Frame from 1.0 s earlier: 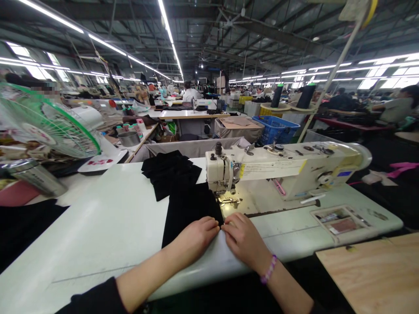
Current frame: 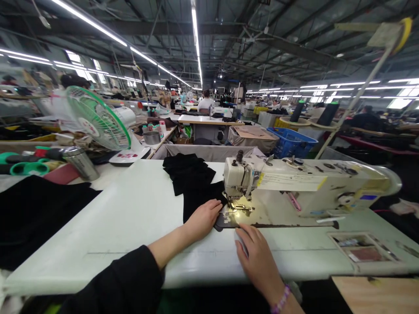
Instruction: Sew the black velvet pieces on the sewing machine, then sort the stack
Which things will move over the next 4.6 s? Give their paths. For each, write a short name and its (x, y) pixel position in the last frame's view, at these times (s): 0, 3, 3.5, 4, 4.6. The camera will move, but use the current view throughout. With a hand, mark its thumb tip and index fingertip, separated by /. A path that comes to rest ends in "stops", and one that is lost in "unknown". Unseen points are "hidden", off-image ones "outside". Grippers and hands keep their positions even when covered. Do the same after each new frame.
black velvet piece: (202, 201) (211, 160) stops
left hand: (217, 214)/(224, 208) (236, 257)/(261, 241) unknown
right hand: (241, 242)/(235, 232) outside unknown

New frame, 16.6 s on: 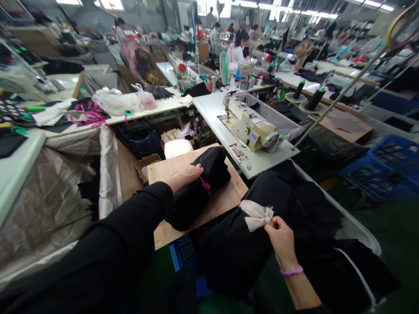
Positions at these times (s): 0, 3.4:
black fabric bundle with pink tie: (200, 185) (168, 186)
black fabric bundle with cream tie: (245, 225) (205, 180)
black fabric bundle with white tie: (350, 275) (299, 187)
left hand: (197, 172)/(200, 174) (171, 202)/(168, 194)
right hand: (266, 224)/(274, 230) (288, 188)/(290, 185)

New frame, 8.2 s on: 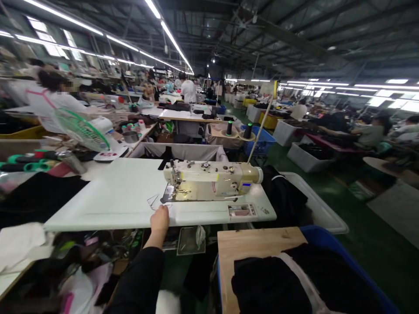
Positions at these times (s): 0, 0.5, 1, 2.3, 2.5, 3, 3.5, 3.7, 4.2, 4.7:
black fabric bundle with pink tie: hidden hidden outside outside outside outside outside outside (408, 257) hidden
black fabric bundle with cream tie: (304, 283) (304, 283) (304, 283) (304, 283) (304, 283) (304, 283) (304, 283) (301, 291) (295, 290) (306, 297)
pink thread snips: hidden (214, 189) (215, 189) outside outside outside hidden hidden hidden hidden
thin-framed eyeglasses: (155, 203) (165, 196) stops
left hand: (164, 212)/(167, 213) (213, 188)/(212, 189) (215, 197)/(214, 197) outside outside outside outside/(292, 313) outside/(279, 295) outside/(274, 298) outside/(285, 304)

